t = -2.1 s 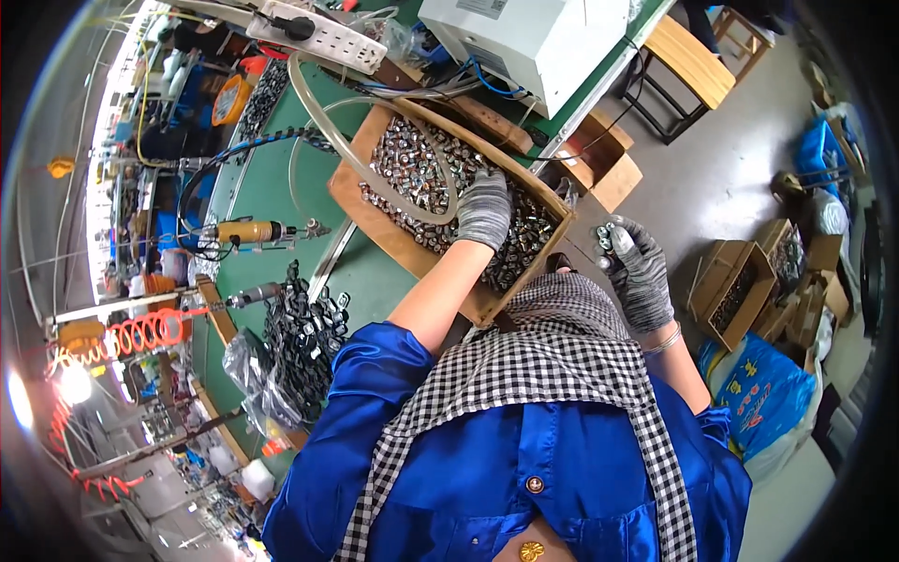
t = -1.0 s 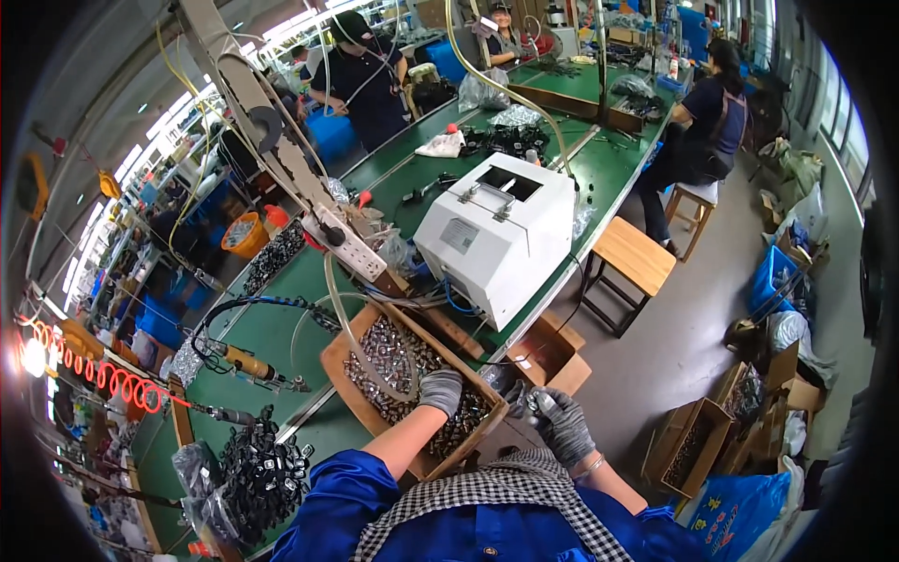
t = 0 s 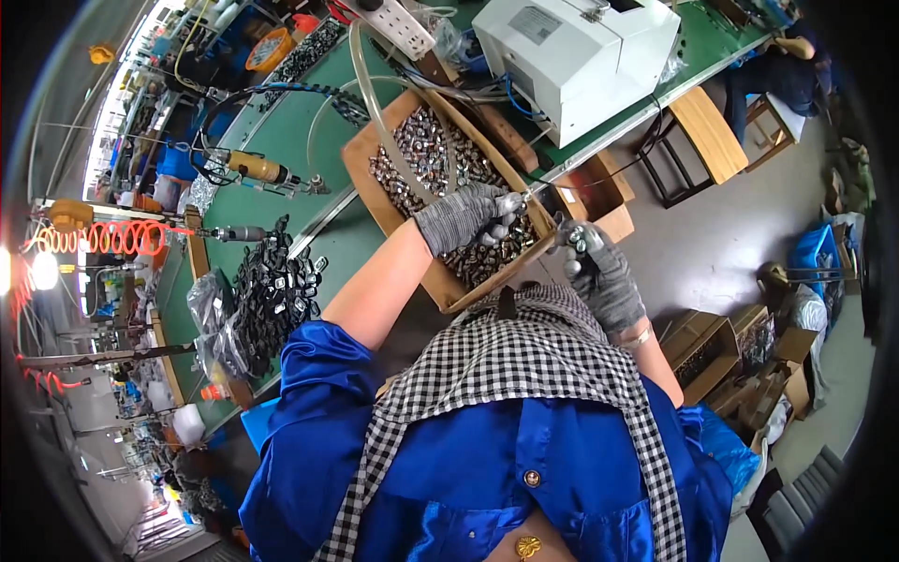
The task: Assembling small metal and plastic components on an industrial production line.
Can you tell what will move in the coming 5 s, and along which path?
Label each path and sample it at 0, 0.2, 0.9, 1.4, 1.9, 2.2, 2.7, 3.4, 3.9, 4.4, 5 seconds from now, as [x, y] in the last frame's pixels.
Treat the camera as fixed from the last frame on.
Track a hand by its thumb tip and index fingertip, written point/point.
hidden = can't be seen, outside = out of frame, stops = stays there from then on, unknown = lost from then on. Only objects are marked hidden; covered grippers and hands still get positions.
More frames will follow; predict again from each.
handful of small shiny metal parts: [576, 240] [549, 245] [534, 291] [534, 288] [546, 282] [546, 285] [547, 286] [547, 289] [552, 286] stops
left hand: [514, 194]/[512, 217] [518, 211]/[513, 237] [532, 257]/[529, 255] [527, 264]/[527, 253] [492, 222]/[490, 207] [469, 198]/[476, 186] [465, 198]/[459, 197] [460, 208]/[449, 206] [491, 201]/[488, 194] [492, 202]/[491, 202] [523, 252]/[524, 253]
right hand: [598, 225]/[578, 226] [565, 212]/[544, 231] [537, 254]/[523, 269] [542, 250]/[521, 275] [554, 263]/[534, 284] [554, 267]/[535, 286] unknown

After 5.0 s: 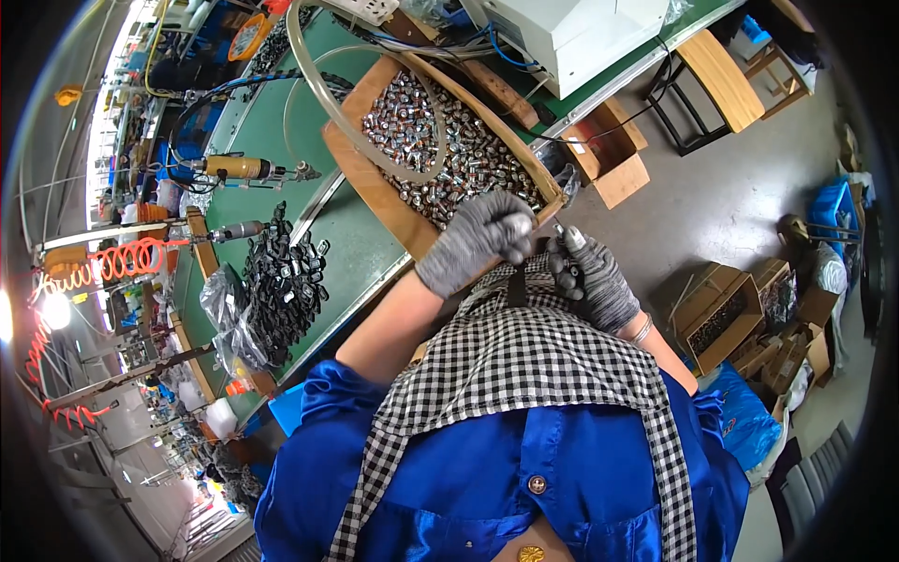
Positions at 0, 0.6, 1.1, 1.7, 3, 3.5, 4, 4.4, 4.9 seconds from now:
handful of small shiny metal parts: [565, 253] [528, 264] hidden hidden [579, 262] [571, 265] [570, 265] [571, 266] [548, 273]
left hand: [525, 220]/[528, 220] [506, 242]/[517, 247] [505, 265]/[505, 248] [502, 287]/[496, 264] [510, 202]/[514, 195] [437, 235]/[435, 224] [408, 240]/[401, 231] [415, 249]/[410, 240] [422, 257]/[415, 246]
right hand: [571, 229]/[552, 250] [535, 249]/[529, 273] [521, 258]/[521, 288] [501, 267]/[503, 279] [584, 231]/[565, 253] [570, 230]/[558, 251] [565, 231]/[555, 253] [560, 233]/[556, 254] [536, 243]/[536, 264]

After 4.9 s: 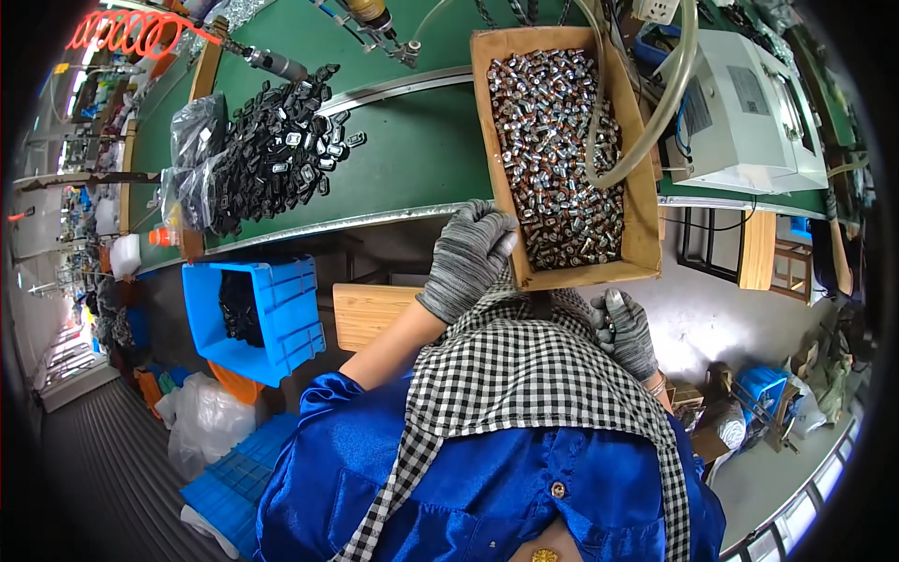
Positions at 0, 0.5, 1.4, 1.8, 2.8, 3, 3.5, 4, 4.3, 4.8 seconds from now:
handful of small shiny metal parts: [604, 320] [573, 316] [577, 320] [584, 318] [569, 284] [562, 291] [557, 287] [557, 282] [555, 274] [567, 302]
left hand: [510, 235]/[510, 221] [512, 158]/[509, 146] [540, 118]/[545, 107] [555, 141]/[562, 110] [566, 238]/[567, 245] [558, 253]/[553, 258] [558, 268]/[567, 245] [555, 255]/[558, 235] [552, 243]/[556, 225] [547, 137]/[544, 128]
right hand: [614, 292]/[594, 305] [585, 284]/[562, 296] [592, 289]/[566, 299] [599, 289]/[573, 299] [585, 244]/[555, 264] [573, 249]/[546, 273] [571, 255]/[550, 264] [575, 246]/[552, 267] [571, 239]/[548, 269] [582, 270]/[553, 279]

